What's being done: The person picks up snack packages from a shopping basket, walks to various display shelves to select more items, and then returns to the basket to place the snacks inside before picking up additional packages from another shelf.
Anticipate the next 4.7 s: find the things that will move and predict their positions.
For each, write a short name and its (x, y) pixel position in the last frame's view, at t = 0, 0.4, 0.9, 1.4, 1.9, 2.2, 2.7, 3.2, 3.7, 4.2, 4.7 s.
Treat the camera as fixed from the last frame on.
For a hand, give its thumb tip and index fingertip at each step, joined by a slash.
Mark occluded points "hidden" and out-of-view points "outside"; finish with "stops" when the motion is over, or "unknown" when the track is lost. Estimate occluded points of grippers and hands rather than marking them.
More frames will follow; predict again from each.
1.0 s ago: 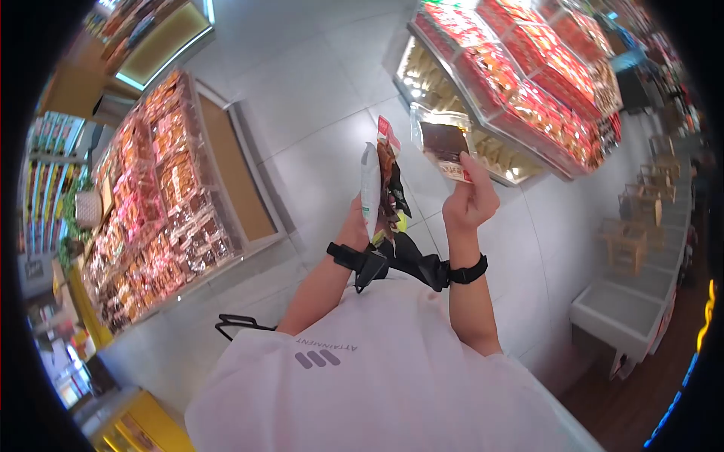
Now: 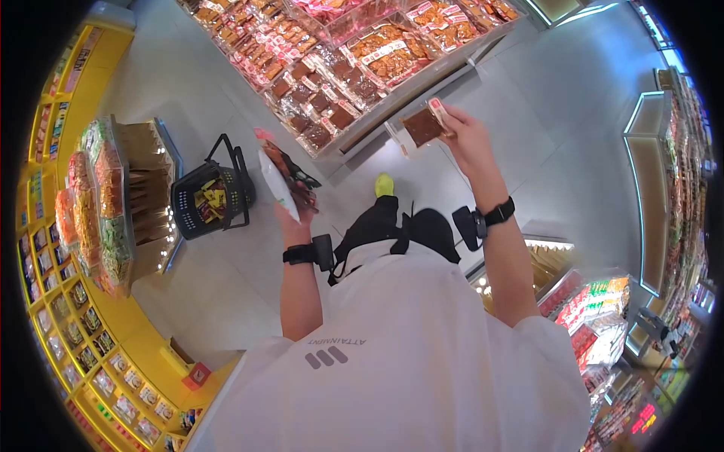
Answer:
clear packet of brown dried tofu: (421, 127) (400, 86) (338, 78) hidden hidden hidden hidden hidden hidden hidden hidden
white spicy strip snack bag: (277, 184) (271, 173) (282, 158) (327, 85) (533, 70) (635, 221) (632, 303) (650, 312) (644, 322) (644, 331) (625, 361)
pink-ended clear snack packet: (277, 158) (264, 148) (272, 131) (321, 53) (447, 52) (548, 114) (611, 179) (652, 185) (662, 242) (659, 273) (647, 325)
dark green snack packet: (303, 177) (291, 161) (299, 146) (294, 79) (450, 82) (536, 136) (600, 187) (646, 185) (659, 240) (658, 270) (649, 319)
orange snack packet with red-white labels: hidden hidden hidden (297, 93) hidden hidden hidden hidden hidden hidden (651, 316)
left hand: (278, 190)/(287, 177) (273, 179)/(280, 169) (276, 161)/(284, 151) (309, 92)/(308, 88) (432, 61)/(437, 58) (539, 109)/(534, 121) (608, 171)/(604, 174) (652, 179)/(647, 182) (664, 237)/(661, 238) (662, 269)/(658, 269) (651, 321)/(648, 321)
right hand: (446, 113)/(437, 105) (417, 71)/(407, 68) (349, 65)/(353, 62) (326, 87)/(331, 84) (533, 88)/(532, 77) (627, 219)/(632, 220) (635, 300)/(631, 305) (651, 316)/(649, 316) (647, 325)/(641, 326) (646, 329)/(643, 331) (627, 360)/(624, 361)

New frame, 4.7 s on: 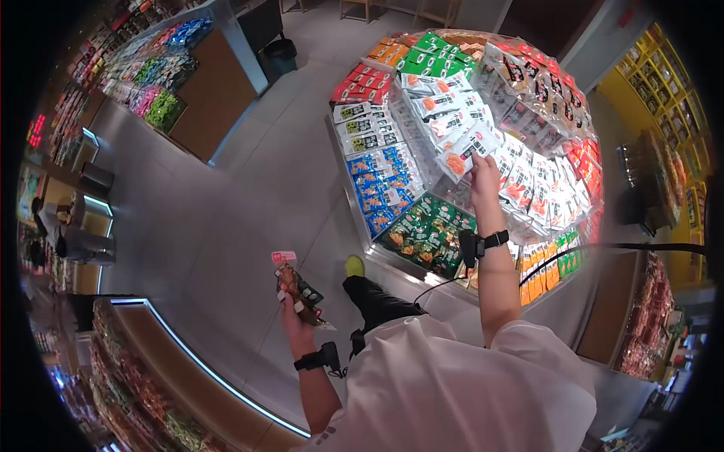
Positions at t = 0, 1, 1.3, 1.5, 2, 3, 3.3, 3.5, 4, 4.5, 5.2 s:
pink-ended clear snack packet: (287, 276) (287, 109) (332, 140) (385, 212) (387, 370) (450, 277) (465, 274) (475, 280) hidden hidden (484, 359)
dark green snack packet: (309, 295) (277, 126) (311, 155) (341, 207) (399, 338) (435, 247) (450, 248) (459, 258) (447, 252) (436, 246) hidden
clear packet of brown dried tofu: hidden (256, 141) (282, 161) (309, 207) (350, 322) (393, 245) (414, 265) (399, 264) (394, 261) (382, 237) (507, 320)
orange snack packet with red-white labels: (301, 308) (266, 122) (304, 142) (335, 190) (377, 311) (409, 227) (431, 248) (408, 241) (394, 236) (379, 212) (519, 287)
left hand: (286, 295)/(291, 288) (269, 119)/(276, 117) (306, 140)/(317, 136) (339, 189)/(354, 182) (384, 315)/(399, 305) (416, 226)/(418, 211) (436, 249)/(436, 231) (415, 240)/(407, 228) (400, 231)/(390, 224) (386, 209)/(377, 203) (525, 284)/(524, 277)
right hand: (472, 155)/(473, 153) (307, 101)/(318, 97) (343, 139)/(349, 138) (402, 223)/(408, 218) (409, 348)/(409, 347) (447, 244)/(452, 243) (461, 242)/(457, 244) (474, 250)/(471, 252) (459, 244)/(459, 241) (452, 240)/(454, 243) (505, 332)/(507, 334)

